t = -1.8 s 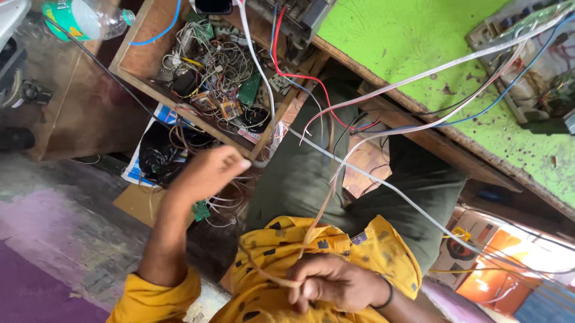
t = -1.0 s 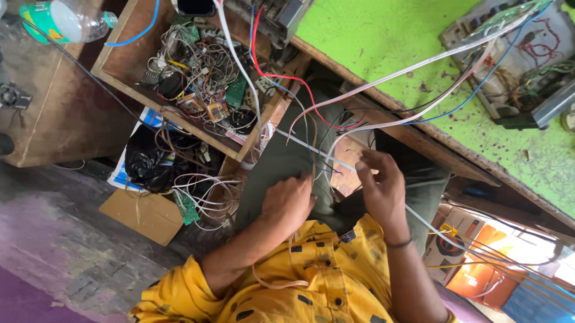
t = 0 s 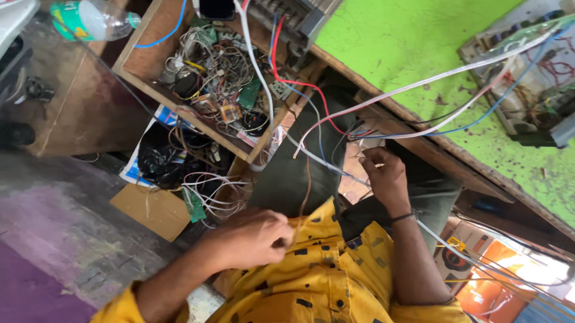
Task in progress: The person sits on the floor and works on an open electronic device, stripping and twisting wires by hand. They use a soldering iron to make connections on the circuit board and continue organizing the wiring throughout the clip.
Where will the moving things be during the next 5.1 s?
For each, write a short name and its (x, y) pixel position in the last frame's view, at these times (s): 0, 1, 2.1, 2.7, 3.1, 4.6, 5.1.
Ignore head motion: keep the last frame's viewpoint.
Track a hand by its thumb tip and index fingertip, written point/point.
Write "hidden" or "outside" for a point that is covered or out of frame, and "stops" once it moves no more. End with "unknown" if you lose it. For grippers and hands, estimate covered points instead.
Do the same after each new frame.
wire stripper with red and black handles: hidden hidden outside outside hidden (365, 248) (356, 246)
brown twin wire: (299, 220) (254, 228) hidden hidden hidden (262, 212) (273, 207)
left hand: (282, 252)/(279, 250) (270, 173)/(279, 176) (290, 212)/(291, 209) (299, 221)/(300, 222) (318, 214)/(321, 213) (325, 221)/(327, 225) (341, 226)/(337, 224)
right hand: (360, 156)/(364, 151) (276, 299)/(254, 279) outside outside unknown

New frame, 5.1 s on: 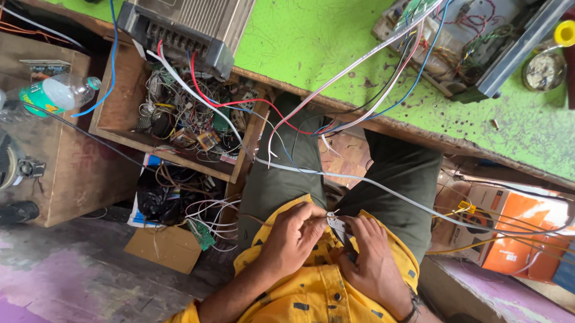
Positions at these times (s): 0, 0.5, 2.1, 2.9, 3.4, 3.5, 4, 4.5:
long white and pink ribbon wire: (340, 76) (340, 76) (340, 76) (317, 73) (319, 71) stops
left hand: (324, 221)/(322, 220) (325, 224)/(322, 217) (278, 163)/(276, 162) (282, 174)/(285, 174) (281, 174)/(286, 173) (280, 175)/(286, 174) (282, 184)/(284, 177) (284, 186)/(288, 180)
right hand: (343, 255)/(343, 220) (336, 255)/(344, 241) (510, 171)/(509, 164) (283, 186)/(283, 177) (284, 184)/(283, 175) (285, 184)/(284, 176) (296, 191)/(298, 184) (292, 195)/(292, 198)

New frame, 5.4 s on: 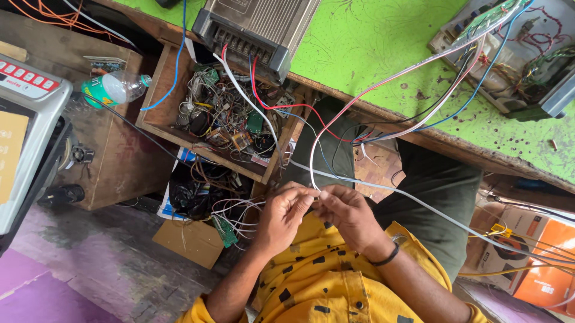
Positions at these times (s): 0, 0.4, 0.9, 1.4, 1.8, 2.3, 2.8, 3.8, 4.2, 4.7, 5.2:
long white and pink ribbon wire: (370, 89) (369, 85) (383, 78) (366, 85) (362, 82) (361, 83) (365, 83) (375, 91) stops
left hand: (309, 198)/(318, 195) (310, 195)/(309, 185) (312, 200)/(317, 189) (298, 196)/(305, 184) (297, 194)/(303, 182) (296, 188)/(303, 177) (296, 187)/(302, 176) (304, 180)/(294, 158) stops
right hand: (331, 192)/(323, 197) (333, 201)/(329, 191) (328, 203)/(328, 193) (321, 208)/(321, 192) (309, 193)/(305, 194) (302, 191)/(300, 193) (310, 188)/(312, 187) (540, 117)/(547, 104) (534, 118)/(543, 105) (526, 127)/(540, 120) (526, 124)/(539, 122)

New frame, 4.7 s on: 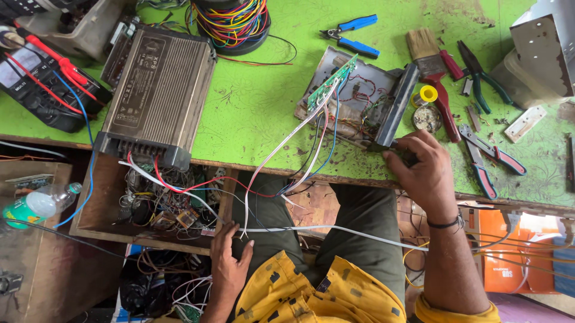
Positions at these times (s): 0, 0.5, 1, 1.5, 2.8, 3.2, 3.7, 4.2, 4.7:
left hand: (252, 243)/(236, 224) (252, 242)/(237, 223) (253, 241)/(237, 223) (253, 241)/(237, 222) (254, 242)/(229, 219) (266, 318)/(251, 320) (273, 317)/(264, 317) stops
right hand: (390, 154)/(397, 147) (388, 152)/(396, 149) (399, 142)/(398, 144) (398, 144)/(401, 140) (403, 139)/(406, 141) (403, 139)/(408, 142) (407, 139)/(410, 137) stops

